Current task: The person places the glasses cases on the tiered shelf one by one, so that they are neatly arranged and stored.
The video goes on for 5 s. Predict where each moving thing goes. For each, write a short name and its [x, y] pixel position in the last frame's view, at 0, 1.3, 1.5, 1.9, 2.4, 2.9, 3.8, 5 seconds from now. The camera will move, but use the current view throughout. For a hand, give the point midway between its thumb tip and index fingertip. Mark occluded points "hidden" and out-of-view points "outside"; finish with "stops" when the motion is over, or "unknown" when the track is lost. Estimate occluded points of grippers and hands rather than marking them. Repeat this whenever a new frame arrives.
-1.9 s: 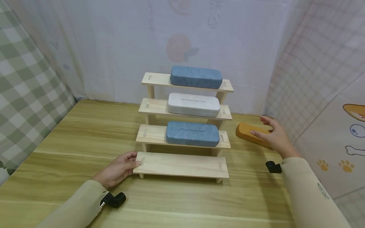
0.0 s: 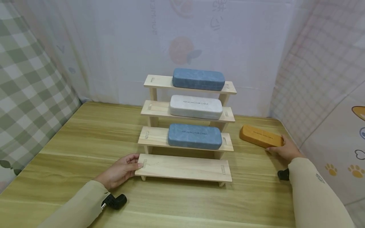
orange glasses case: [261, 137] [261, 138] [262, 138] [265, 138] [270, 138] [276, 142] [269, 153] [236, 171]
right hand: [281, 142] [280, 143] [281, 143] [284, 141] [291, 141] [298, 146] [290, 158] [257, 172]

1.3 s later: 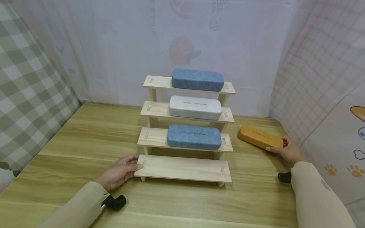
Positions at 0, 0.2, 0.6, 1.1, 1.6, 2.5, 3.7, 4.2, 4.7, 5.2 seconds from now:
orange glasses case: [261, 138] [261, 138] [264, 138] [269, 137] [275, 141] [268, 152] [236, 170] [220, 172] [208, 170] [202, 166]
right hand: [279, 144] [280, 143] [284, 142] [290, 141] [297, 146] [289, 158] [257, 172] [241, 172] [229, 171] [222, 169]

